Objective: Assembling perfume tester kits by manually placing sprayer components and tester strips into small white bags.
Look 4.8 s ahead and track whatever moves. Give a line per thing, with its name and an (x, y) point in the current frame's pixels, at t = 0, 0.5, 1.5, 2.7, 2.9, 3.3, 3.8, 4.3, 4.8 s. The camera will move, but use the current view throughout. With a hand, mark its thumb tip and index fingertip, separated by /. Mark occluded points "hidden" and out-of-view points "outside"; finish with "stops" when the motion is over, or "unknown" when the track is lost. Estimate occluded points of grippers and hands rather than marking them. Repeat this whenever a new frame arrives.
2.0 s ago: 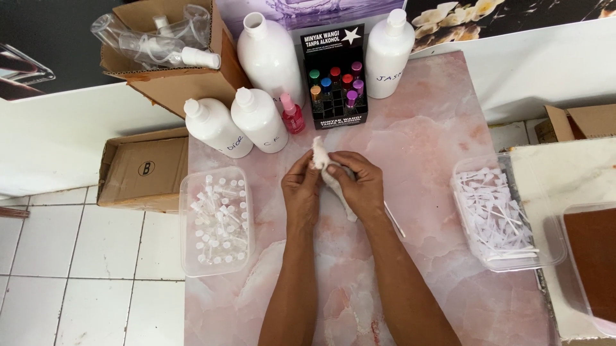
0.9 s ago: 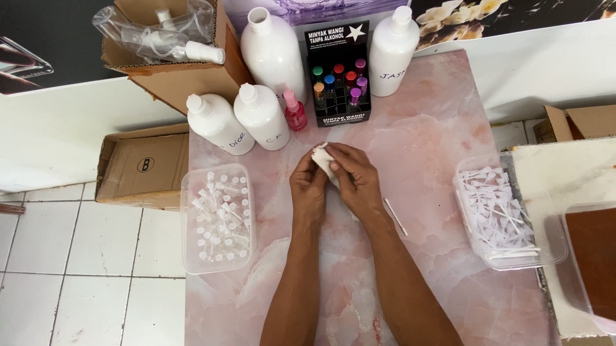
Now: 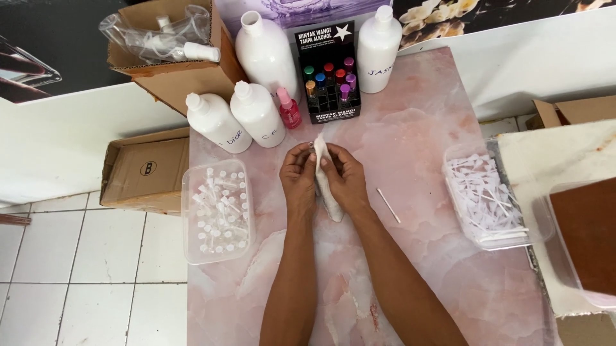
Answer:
small clear glass vial: (313, 150) (314, 160) (323, 164) (307, 182) (309, 182) (312, 182) (308, 184) (304, 181) (310, 184)
white cloth: (326, 181) (326, 196) (335, 203) stops
white cotton swab: (389, 205) (389, 205) (394, 197) (328, 183) (328, 184) (328, 184) (323, 186) (317, 187) (346, 185)
left hand: (317, 152)/(311, 143) (324, 164)/(311, 153) (321, 171)/(324, 157) (309, 184)/(306, 173) (310, 184)/(308, 174) (315, 187)/(313, 175) (314, 191)/(307, 173) (308, 185)/(302, 172) (309, 186)/(303, 176)
right hand: (323, 157)/(319, 147) (327, 163)/(321, 158) (402, 201)/(402, 198) (337, 183)/(335, 185) (337, 185)/(335, 186) (337, 185)/(334, 186) (337, 185)/(332, 176) (330, 190)/(321, 187) (344, 183)/(349, 167)

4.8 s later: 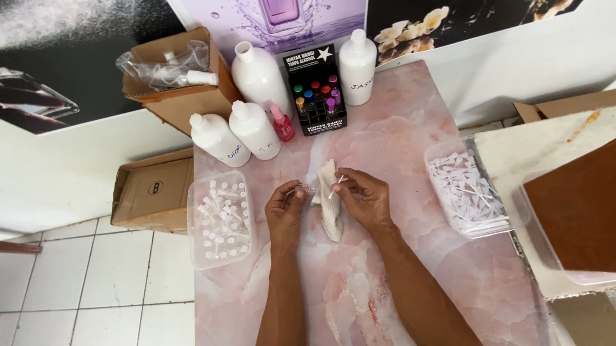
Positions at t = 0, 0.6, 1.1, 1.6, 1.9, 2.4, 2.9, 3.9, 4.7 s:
white cotton swab: (336, 186) (318, 190) (312, 191) (315, 194) (316, 192) (312, 196) (315, 191) (316, 195) (319, 189)
right hand: (334, 186)/(338, 170) (325, 194)/(317, 192) (332, 194)/(318, 192) (323, 194)/(318, 186) (327, 191)/(323, 182) (318, 202)/(319, 197) (321, 194)/(320, 195) (324, 193)/(319, 193) (328, 187)/(325, 186)

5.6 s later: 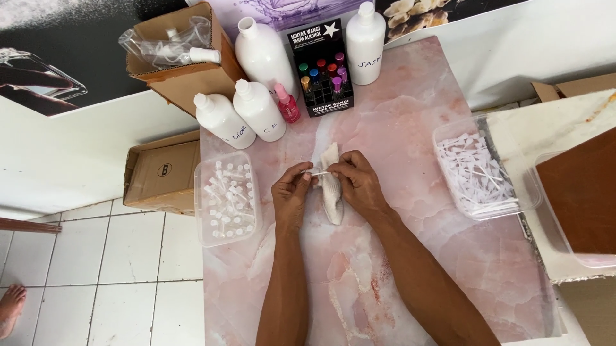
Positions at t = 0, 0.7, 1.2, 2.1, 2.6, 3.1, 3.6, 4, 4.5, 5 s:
white cotton swab: (323, 173) (321, 173) (322, 173) (322, 170) (323, 171) (346, 159) (327, 169) (325, 171) (322, 176) (319, 174)
right hand: (335, 168)/(328, 171) (332, 174)/(326, 175) (332, 174)/(327, 174) (333, 172)/(328, 169) (334, 169)/(327, 167) (347, 155)/(344, 152) (330, 171)/(323, 166) (331, 173)/(323, 169) (333, 175)/(320, 169) (328, 174)/(324, 165)

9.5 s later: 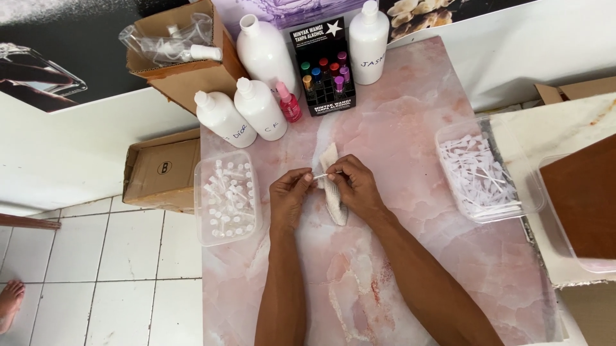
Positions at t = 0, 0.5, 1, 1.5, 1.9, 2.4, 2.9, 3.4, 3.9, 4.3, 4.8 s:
small clear glass vial: (313, 179) (308, 177) (306, 180) (309, 171) (308, 171) (310, 171) (310, 173) (312, 172) (304, 168) (310, 171) (304, 166)
white cotton swab: (322, 176) (324, 170) (317, 180) (320, 172) (318, 171) (322, 169) (322, 172) (323, 169) (323, 164) (325, 171) (338, 154)
left hand: (312, 173)/(311, 169) (314, 179)/(306, 169) (304, 167)/(307, 168) (308, 169)/(306, 161) (305, 167)/(304, 161) (304, 166)/(310, 165) (304, 167)/(303, 160) (309, 171)/(311, 167) (307, 171)/(302, 161) (311, 173)/(305, 163) (299, 167)/(296, 161)
right hand: (330, 174)/(327, 174) (335, 168)/(332, 169) (326, 177)/(322, 177) (328, 171)/(323, 172) (327, 170)/(323, 171) (328, 170)/(325, 170) (327, 170)/(324, 172) (329, 169)/(326, 169) (336, 160)/(331, 160) (324, 173)/(324, 168) (348, 153)/(336, 152)

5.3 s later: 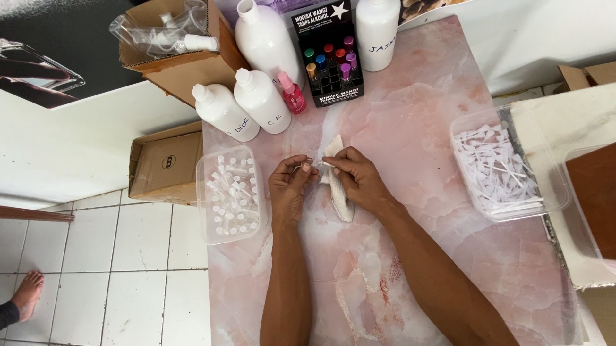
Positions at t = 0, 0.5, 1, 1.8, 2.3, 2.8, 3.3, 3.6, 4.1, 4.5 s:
white cotton swab: (326, 164) (327, 167) (326, 169) (324, 168) (324, 169) (325, 168) (339, 160) (338, 158) (356, 147) (374, 142)
left hand: (308, 164)/(304, 157) (319, 170)/(312, 158) (316, 169)/(310, 157) (301, 165)/(312, 152) (307, 161)/(317, 161) (311, 166)/(310, 156) (326, 172)/(320, 161) (316, 166)/(312, 159) (305, 167)/(299, 156) (305, 168)/(302, 151)
right hand: (336, 169)/(323, 159) (334, 168)/(327, 165) (335, 168)/(328, 155) (335, 166)/(330, 153) (333, 169)/(328, 155) (332, 169)/(331, 153) (341, 160)/(343, 144) (341, 156)/(345, 142) (357, 145)/(361, 142) (375, 145)/(381, 131)

